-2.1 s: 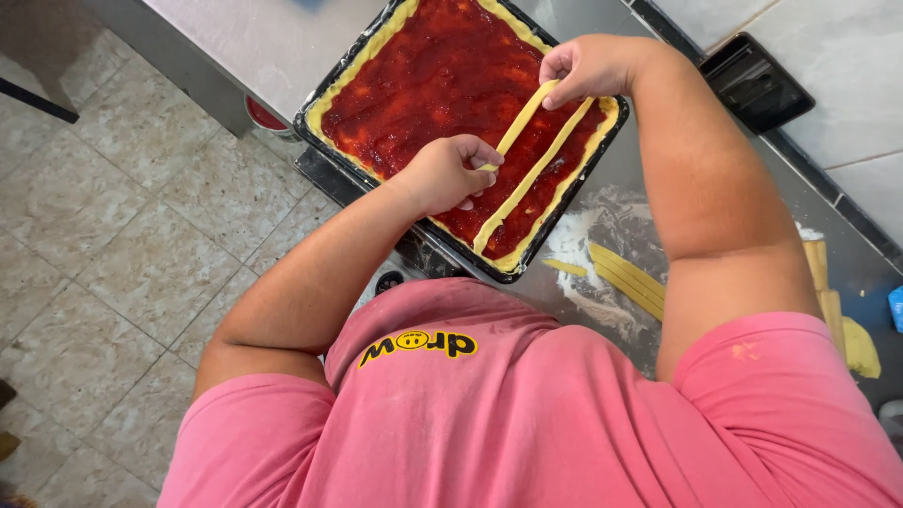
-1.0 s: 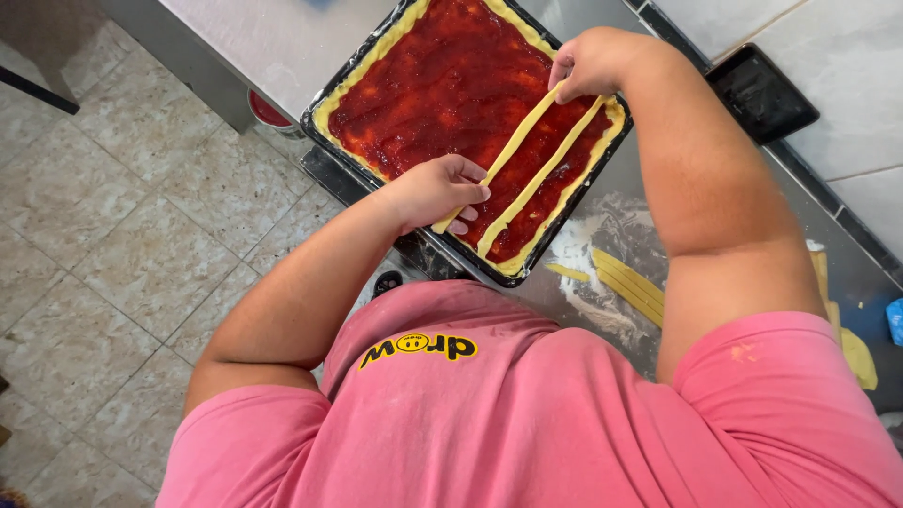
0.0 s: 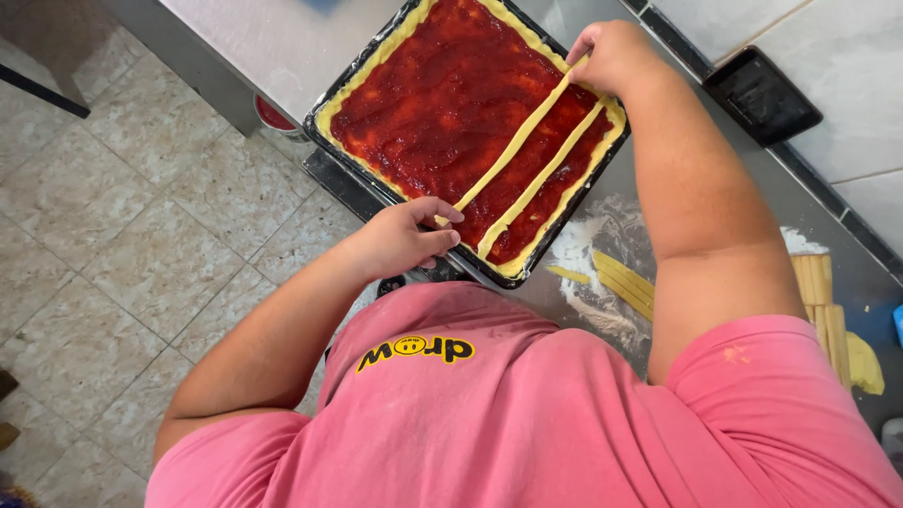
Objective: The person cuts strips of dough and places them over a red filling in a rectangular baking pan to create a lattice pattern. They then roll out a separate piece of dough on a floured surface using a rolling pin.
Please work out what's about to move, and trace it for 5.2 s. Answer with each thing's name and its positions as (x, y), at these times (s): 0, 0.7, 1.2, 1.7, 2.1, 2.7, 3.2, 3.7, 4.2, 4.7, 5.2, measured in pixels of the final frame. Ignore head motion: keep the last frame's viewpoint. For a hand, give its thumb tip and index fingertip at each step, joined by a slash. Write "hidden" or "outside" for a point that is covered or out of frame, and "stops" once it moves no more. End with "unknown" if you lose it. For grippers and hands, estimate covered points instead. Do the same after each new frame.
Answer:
long yellow dough strip: hidden hidden hidden (643, 284) (643, 284) (643, 284) (643, 284) (643, 284) (643, 284) (657, 296) (653, 292)
left hand: (457, 235)/(460, 225) (426, 237)/(436, 210) (417, 232)/(443, 211) (443, 227)/(448, 222) (435, 232)/(439, 218) (493, 238)/(498, 225) (685, 169)/(701, 159) (613, 259)/(622, 238) (611, 275)/(612, 255) (614, 288)/(610, 274) (647, 280)/(634, 274)
right hand: (572, 77)/(572, 69) (577, 68)/(580, 61) (600, 43)/(603, 42) (641, 230)/(644, 220) (638, 293)/(643, 287) (677, 312)/(688, 311) (722, 205)/(744, 176) (761, 352)/(749, 340) (717, 363)/(727, 351) (705, 369)/(717, 368) (721, 350)/(719, 351)

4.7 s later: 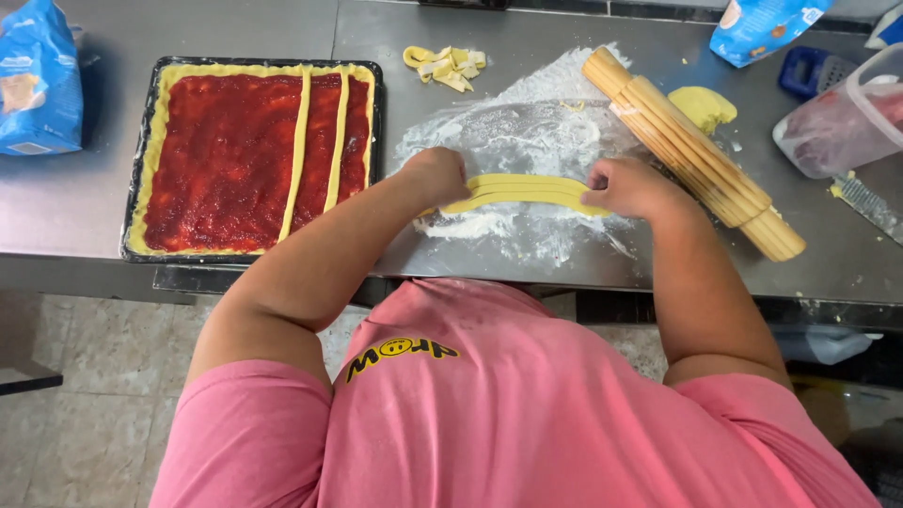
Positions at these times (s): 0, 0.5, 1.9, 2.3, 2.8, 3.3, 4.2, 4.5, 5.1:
long yellow dough strip: (525, 179) (521, 179) (355, 169) (266, 149) (268, 151) (254, 145) stops
left hand: (465, 198)/(460, 190) (486, 173)/(478, 177) (306, 184)/(317, 193) (217, 174)/(237, 178) (225, 170)/(241, 170) (218, 172)/(233, 171) (223, 203)/(238, 200) (222, 216)/(233, 206) (232, 240)/(240, 241)
right hand: (575, 205)/(593, 197) (574, 181)/(586, 183) (369, 116)/(380, 121) (256, 94)/(270, 102) (254, 98)/(269, 98) (239, 94)/(254, 95) (244, 91)/(252, 95) (254, 77)/(247, 90) (256, 75)/(245, 75)

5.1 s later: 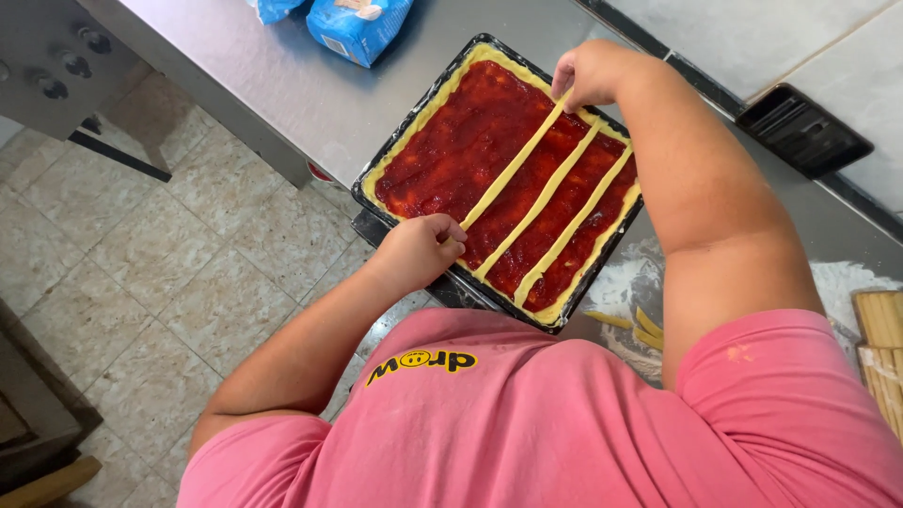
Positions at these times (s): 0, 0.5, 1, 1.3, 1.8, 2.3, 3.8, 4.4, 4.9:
long yellow dough strip: (650, 325) (650, 325) (650, 325) (650, 325) (650, 325) (650, 325) (650, 325) (686, 318) (704, 335)
left hand: (457, 244)/(460, 246) (447, 256)/(451, 251) (440, 268)/(448, 250) (442, 256)/(450, 248) (439, 255)/(445, 254) (459, 275)/(461, 260) (640, 342)/(653, 329) (647, 340)/(653, 310) (696, 341)/(691, 329)
right hand: (568, 110)/(555, 101) (560, 103)/(562, 93) (564, 98)/(565, 87) (565, 95)/(568, 88) (566, 94)/(572, 91) (576, 221)/(555, 215) (788, 414)/(790, 397) (751, 399)/(770, 393) (788, 420)/(786, 407)

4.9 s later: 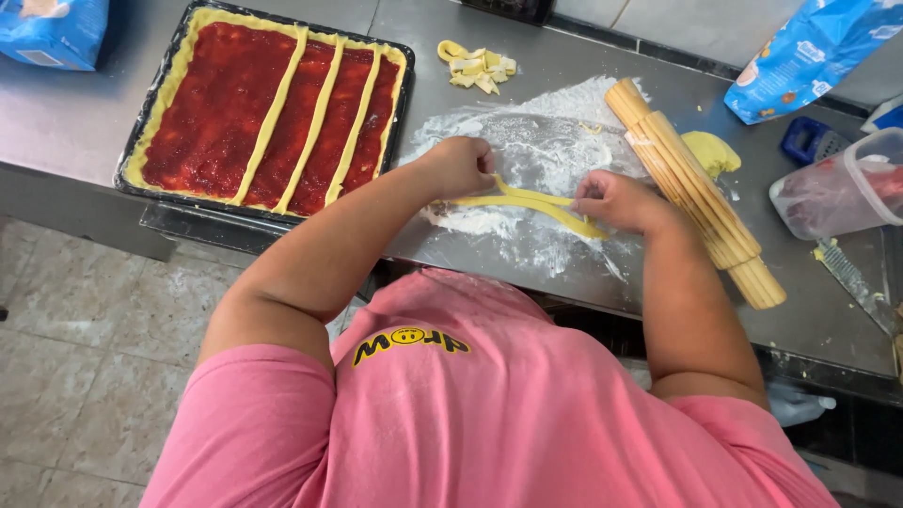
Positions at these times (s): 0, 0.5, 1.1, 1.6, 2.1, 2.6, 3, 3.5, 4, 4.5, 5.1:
long yellow dough strip: (533, 196) (536, 197) (505, 182) (323, 111) (270, 101) (257, 105) (255, 112) stops
left hand: (487, 184)/(484, 179) (495, 184)/(507, 178) (431, 170)/(454, 161) (210, 117)/(227, 105) (164, 107)/(184, 96) (167, 118)/(186, 113) (165, 134)/(187, 128) (164, 149)/(178, 150) (174, 176)/(179, 173) (198, 189)/(183, 189) (204, 194)/(203, 205)
right hand: (577, 210)/(579, 204) (573, 217)/(584, 220) (531, 158)/(528, 162) (302, 63)/(315, 65) (227, 43)/(239, 45) (210, 38)/(221, 44) (210, 45)/(223, 50) (219, 50)/(227, 45) (246, 22)/(232, 27) (253, 12)/(246, 19) (244, 20)/(235, 10)

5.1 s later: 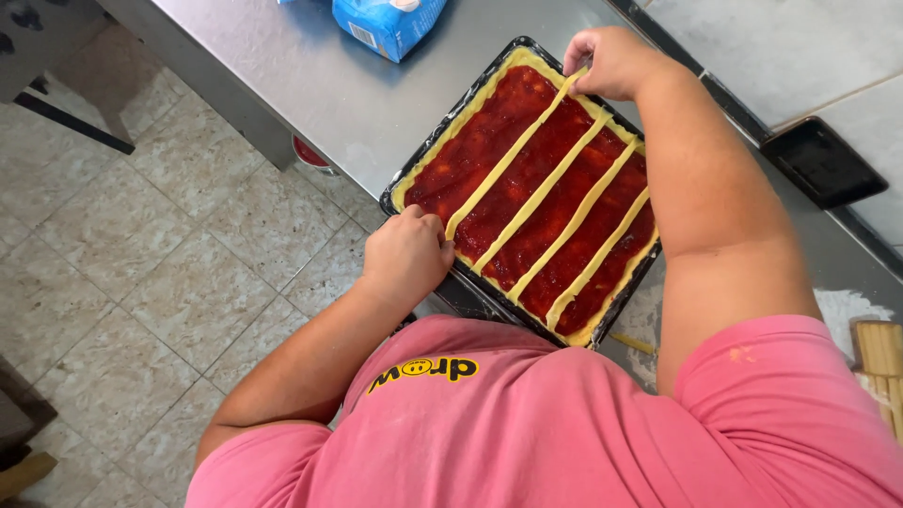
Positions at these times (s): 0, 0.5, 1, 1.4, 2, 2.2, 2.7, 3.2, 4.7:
long yellow dough strip: (638, 344) (638, 344) (638, 344) (638, 344) (638, 344) (638, 344) (638, 344) (648, 322) (730, 329)
left hand: (447, 242)/(437, 247) (429, 242)/(433, 230) (438, 248)/(446, 237) (437, 247)/(445, 237) (436, 236)/(445, 235) (433, 232)/(428, 244) (549, 328)/(554, 312) (610, 311)/(613, 309) (825, 367)/(801, 368)
right hand: (569, 91)/(568, 79) (572, 95)/(565, 81) (566, 86)/(569, 77) (566, 86)/(572, 79) (701, 210)/(702, 208) (796, 292)/(799, 290) (752, 396)/(768, 389) (736, 411)/(749, 392) (780, 374)/(767, 359)

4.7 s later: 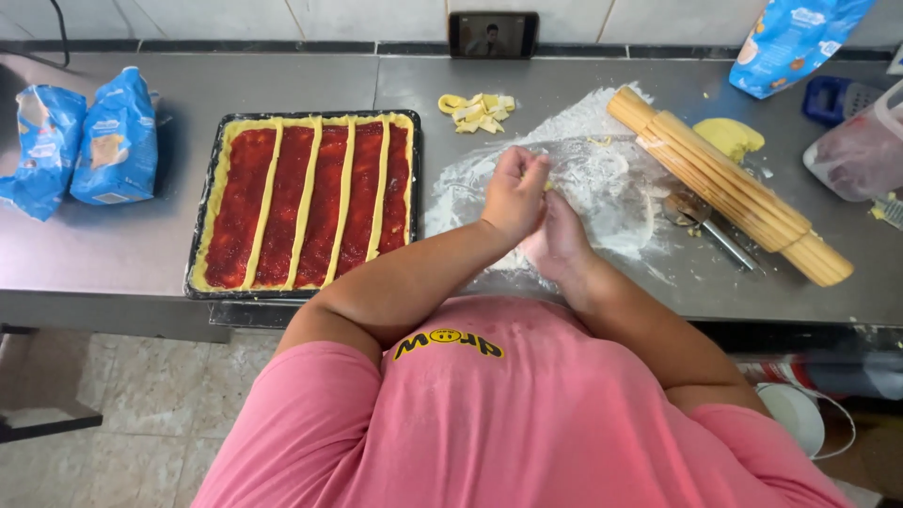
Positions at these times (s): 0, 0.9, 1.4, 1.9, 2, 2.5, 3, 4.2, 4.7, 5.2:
long yellow dough strip: (547, 186) (560, 209) (555, 209) (561, 219) (563, 207) (500, 215) (556, 242) (537, 243) (543, 263) (545, 269)
pile of dough scraps: (477, 111) (498, 102) (516, 116) (569, 212) (571, 201) (503, 213) (554, 246) (538, 249) (553, 265) (556, 270)
left hand: (542, 158)/(534, 172) (524, 100)/(488, 89) (542, 111)/(526, 111) (611, 229)/(593, 150) (599, 191)/(565, 138) (497, 173)/(541, 185) (575, 276)/(550, 238) (514, 213)/(547, 186) (555, 214)/(567, 246) (549, 228)/(573, 251)
right hand: (535, 187)/(520, 185) (587, 160)/(579, 186) (592, 162)/(569, 151) (601, 171)/(572, 187) (598, 170)/(570, 195) (495, 273)/(503, 178) (584, 210)/(536, 221) (530, 324)/(563, 231) (745, 124)/(775, 108) (718, 113)/(741, 120)

